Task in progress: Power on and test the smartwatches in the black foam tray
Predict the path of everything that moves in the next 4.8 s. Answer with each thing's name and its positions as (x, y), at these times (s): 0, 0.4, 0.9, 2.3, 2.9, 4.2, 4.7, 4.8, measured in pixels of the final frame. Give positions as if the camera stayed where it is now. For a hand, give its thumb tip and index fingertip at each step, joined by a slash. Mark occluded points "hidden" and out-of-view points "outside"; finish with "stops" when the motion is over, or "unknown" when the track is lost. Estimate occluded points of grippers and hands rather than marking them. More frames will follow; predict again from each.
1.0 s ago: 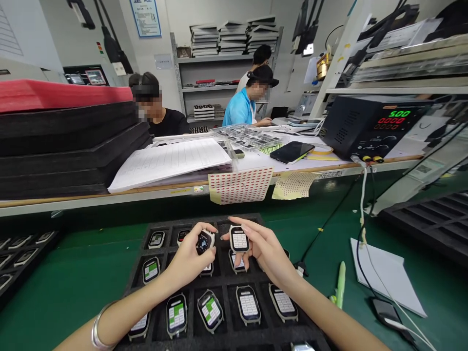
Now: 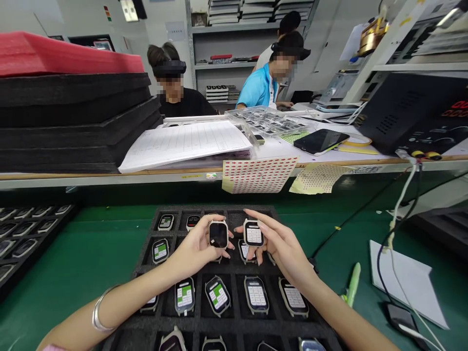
silver strapless smartwatch: (219, 234) (239, 259) (254, 273) (233, 227) hidden (228, 247) (230, 255) (232, 256)
silver strapless smartwatch: (253, 233) (241, 234) (240, 246) hidden hidden hidden (248, 226) (246, 226)
left hand: (227, 249)/(225, 219) (247, 275)/(249, 238) (264, 297)/(264, 250) (253, 261)/(253, 230) unknown
right hand: (256, 223)/(244, 209) (252, 257)/(234, 255) (278, 289)/(242, 267) unknown

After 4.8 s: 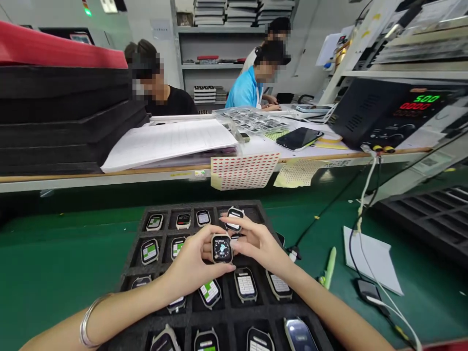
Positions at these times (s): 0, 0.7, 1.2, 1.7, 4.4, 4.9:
silver strapless smartwatch: (222, 248) (229, 249) (205, 232) (206, 234) hidden (185, 279)
silver strapless smartwatch: (234, 218) (236, 219) (243, 224) (244, 230) (235, 262) (233, 264)
left hand: (236, 269)/(229, 238) (238, 265)/(235, 239) (210, 252)/(213, 217) (212, 229)/(217, 221) unknown
right hand: (232, 242)/(222, 220) (232, 239)/(223, 217) (245, 220)/(238, 201) (246, 220)/(237, 205) (234, 278)/(226, 230) (229, 262)/(221, 238)

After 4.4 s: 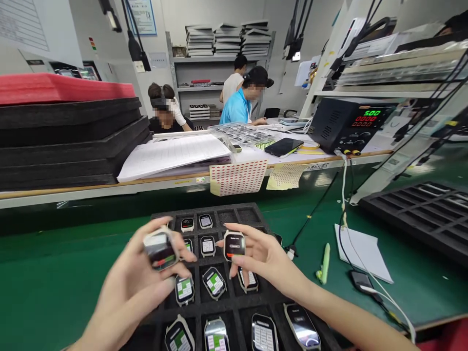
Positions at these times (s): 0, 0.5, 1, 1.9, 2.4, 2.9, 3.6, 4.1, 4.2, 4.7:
silver strapless smartwatch: hidden (198, 255) (195, 253) (195, 256) (201, 250) (226, 215) stops
silver strapless smartwatch: (235, 246) (235, 251) (233, 250) (233, 255) (248, 215) (248, 215) hidden hidden hidden (250, 215)
silver strapless smartwatch: (187, 224) (187, 224) (187, 224) (187, 224) (187, 224) (187, 224) (186, 222) (175, 210) (179, 216) (191, 233)
silver strapless smartwatch: (205, 221) (205, 221) (205, 221) (205, 221) (205, 221) (205, 220) (204, 219) (206, 208) (210, 211) (220, 227)
right hand: (235, 256)/(226, 222) (230, 248)/(223, 231) (230, 259)/(221, 226) (231, 267)/(222, 229) (244, 227)/(240, 209) (254, 215)/(246, 197) (207, 227)/(203, 217) (207, 218)/(202, 203) (209, 222)/(204, 204) (217, 240)/(215, 218)

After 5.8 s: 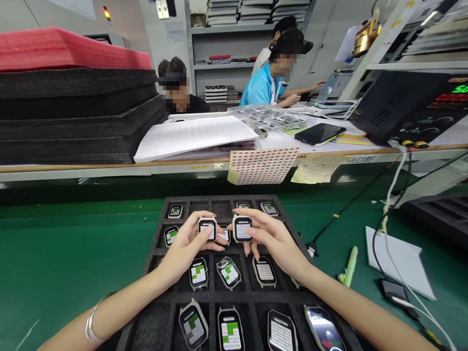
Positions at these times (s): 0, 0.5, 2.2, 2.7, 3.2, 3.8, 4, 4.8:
silver strapless smartwatch: (207, 229) (210, 230) hidden hidden (164, 229) (215, 225) (214, 224) (208, 223)
silver strapless smartwatch: (243, 228) (245, 231) hidden hidden (247, 216) (252, 228) (250, 228) (245, 234)
left hand: (212, 226)/(214, 217) (214, 239)/(217, 215) unknown

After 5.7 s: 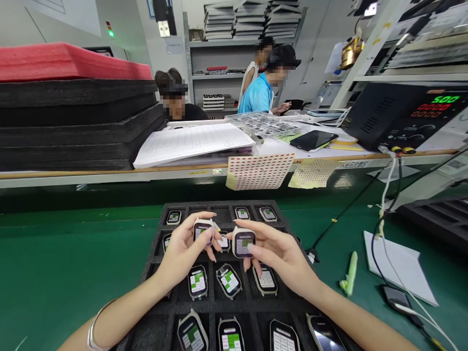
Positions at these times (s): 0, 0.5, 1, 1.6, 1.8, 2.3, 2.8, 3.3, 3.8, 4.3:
silver strapless smartwatch: (203, 232) (204, 229) (201, 204) (196, 202) (198, 209) (196, 211) stops
silver strapless smartwatch: (244, 243) (239, 238) (217, 210) (215, 211) (214, 215) (214, 215) (214, 215) (214, 215) hidden hidden
silver strapless smartwatch: (173, 217) (173, 217) (173, 217) (173, 217) (173, 217) (173, 217) (172, 212) (173, 199) (207, 219) (217, 223)
silver strapless smartwatch: (168, 242) (168, 242) (168, 242) (168, 242) (168, 242) (168, 242) (172, 240) (163, 239) (181, 228) (189, 239)
left hand: (214, 228)/(216, 213) (218, 238)/(208, 203) (207, 211)/(204, 191) (203, 209)/(199, 199) (203, 213)/(199, 202) (162, 246)/(164, 238) (171, 248)/(171, 237) (166, 245)/(167, 237) (183, 241)/(186, 219) (200, 255)/(195, 231)
right hand: (247, 246)/(235, 220) (240, 256)/(233, 212) (218, 218)/(215, 201) (208, 213)/(202, 201) (210, 207)/(204, 197) (178, 217)/(177, 209) (172, 221)/(176, 210) (173, 210)/(173, 199) (206, 230)/(204, 210) (222, 229)/(215, 209)

